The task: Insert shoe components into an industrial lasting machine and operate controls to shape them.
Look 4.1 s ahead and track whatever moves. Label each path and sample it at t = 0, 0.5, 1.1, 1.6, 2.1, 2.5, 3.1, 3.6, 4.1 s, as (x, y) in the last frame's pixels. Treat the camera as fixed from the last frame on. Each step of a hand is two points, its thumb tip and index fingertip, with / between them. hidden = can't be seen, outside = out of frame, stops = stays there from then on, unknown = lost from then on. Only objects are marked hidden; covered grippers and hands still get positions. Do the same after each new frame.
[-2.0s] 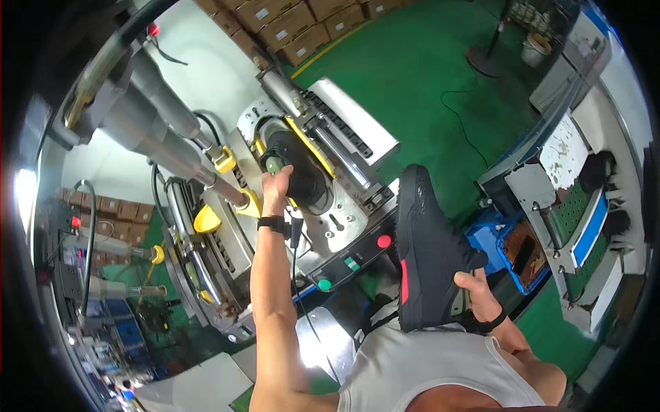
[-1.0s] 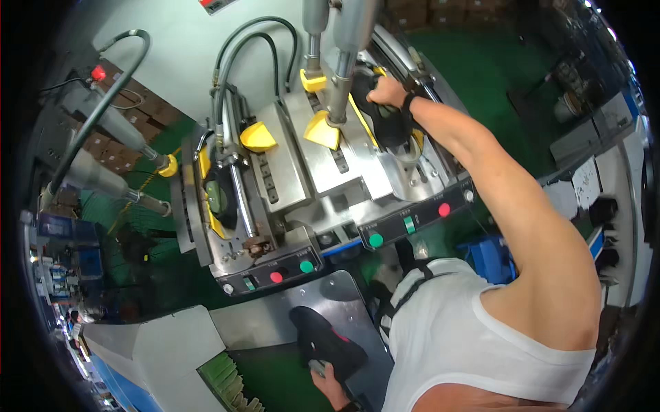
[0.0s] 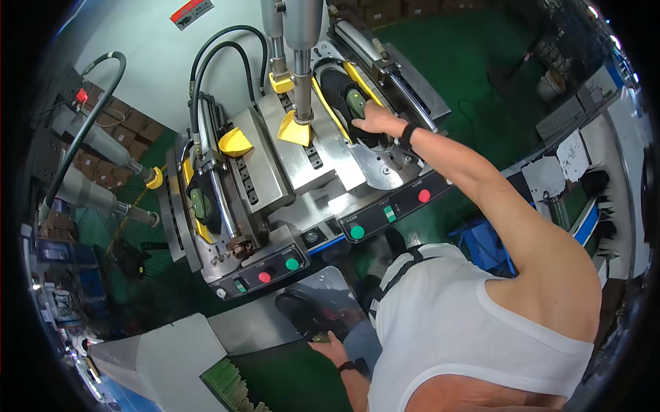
black shoe on green last: (349, 105) (353, 106) (355, 92) stops
black shoe on green last: hidden hidden hidden hidden hidden hidden (253, 394) (257, 393) (298, 377)
left hand: (331, 333)/(307, 342) (330, 331)/(307, 340) (334, 326)/(309, 334) (334, 322)/(309, 331) (334, 315)/(310, 327) (332, 326)/(317, 329) (242, 393)/(240, 394) (245, 383)/(242, 384) (306, 376)/(297, 381)
right hand: (354, 125)/(372, 105) (357, 126)/(373, 104) (364, 253)/(348, 234) (419, 256)/(413, 235) (449, 242)/(450, 233) (345, 300)/(335, 279) (334, 316)/(316, 300) (334, 318)/(317, 300) (329, 319)/(313, 301)

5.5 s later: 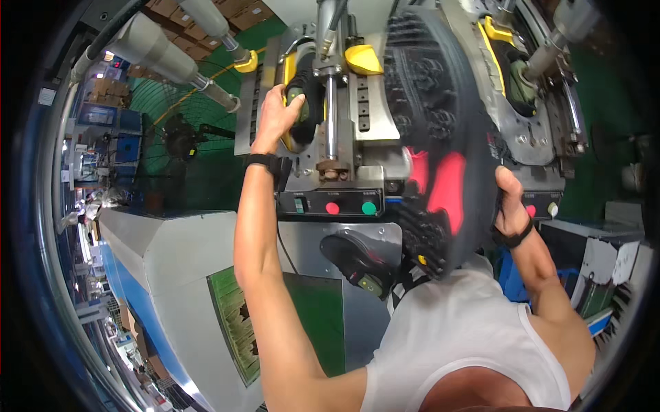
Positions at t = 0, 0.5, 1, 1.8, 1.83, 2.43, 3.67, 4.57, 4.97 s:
black shoe on green last: (303, 103) (307, 99) (297, 92) (326, 296) (329, 300) (346, 296) (342, 297) (342, 302) (343, 305)
black shoe on green last: (441, 144) (489, 183) (463, 184) (296, 101) (300, 99) (324, 84) (294, 125) (301, 121) hidden
left hand: (303, 97)/(283, 86) (310, 96)/(286, 84) (297, 102)/(270, 89) (329, 307)/(309, 306) (335, 311)/(316, 311) (366, 315)/(344, 315) (363, 315)/(341, 315) (358, 312)/(336, 314) (363, 311)/(336, 314)
right hand: (506, 170)/(463, 166) (528, 235)/(502, 201) (493, 227)/(477, 198) (279, 91)/(286, 88) (278, 90)/(287, 86) (298, 75)/(299, 74) (262, 134)/(272, 115) (391, 247)/(382, 219) (383, 286)/(384, 252)

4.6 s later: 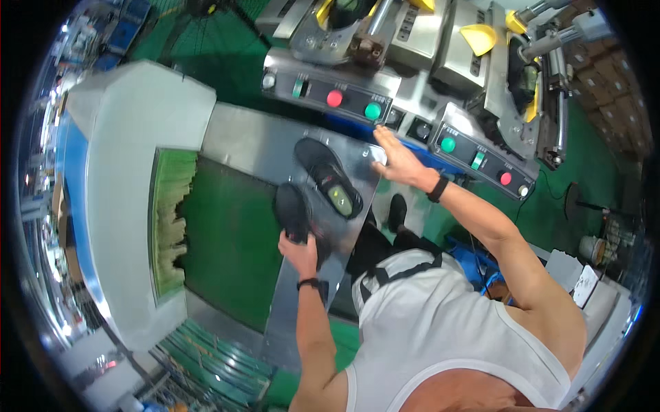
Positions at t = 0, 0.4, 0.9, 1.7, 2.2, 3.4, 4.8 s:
black shoe on green last: (329, 177) (329, 175) (334, 172) (473, 284) (522, 371) (535, 362) (535, 362)
black shoe on green last: (296, 218) (298, 220) (302, 215) (435, 253) (557, 315) (566, 317) (566, 317)
left hand: (309, 236)/(284, 231) (316, 236)/(284, 232) (322, 242)/(291, 236) (405, 280)/(417, 247) (548, 320)/(562, 303) (278, 238)/(264, 238) (211, 265)/(195, 260)
right hand: (376, 165)/(378, 132) (350, 209)/(362, 174) (338, 194)/(356, 172) (477, 323)/(473, 306) (517, 379)/(517, 378) (468, 249)/(472, 236) (392, 229)/(400, 221)

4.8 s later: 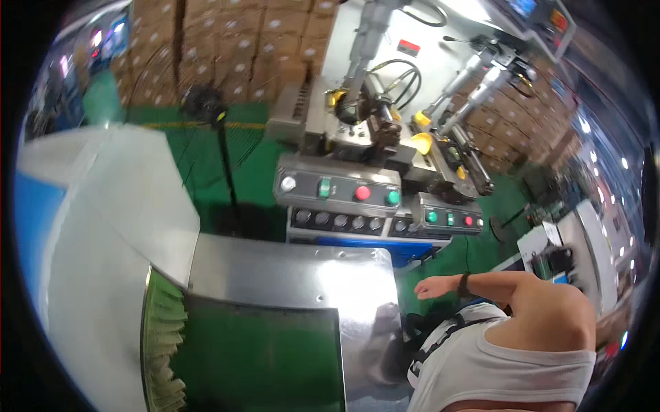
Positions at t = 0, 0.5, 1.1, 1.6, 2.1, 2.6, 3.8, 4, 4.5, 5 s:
black shoe on green last: (452, 160) (452, 160) (452, 160) (452, 160) (450, 158) (435, 164) (359, 310) (328, 310) (328, 297) (329, 297)
black shoe on green last: hidden hidden (432, 292) (501, 184) (521, 191) (524, 186) (449, 153) (444, 148) (446, 149) (463, 139)
left hand: outside (310, 404)/(277, 411) (401, 316)/(389, 294) (485, 223)/(488, 207) (453, 155)/(439, 149) (440, 163)/(424, 152) (374, 317)/(355, 318) (352, 318)/(328, 323) (350, 312)/(324, 311) (354, 308)/(323, 309)
right hand: (420, 299)/(418, 294) (411, 285)/(403, 277) (413, 310)/(397, 280) (488, 234)/(481, 213) (517, 222)/(502, 225) (521, 218)/(507, 222) (441, 151)/(446, 154) (435, 154)/(444, 156) (436, 159)/(444, 157) (457, 175)/(457, 165)

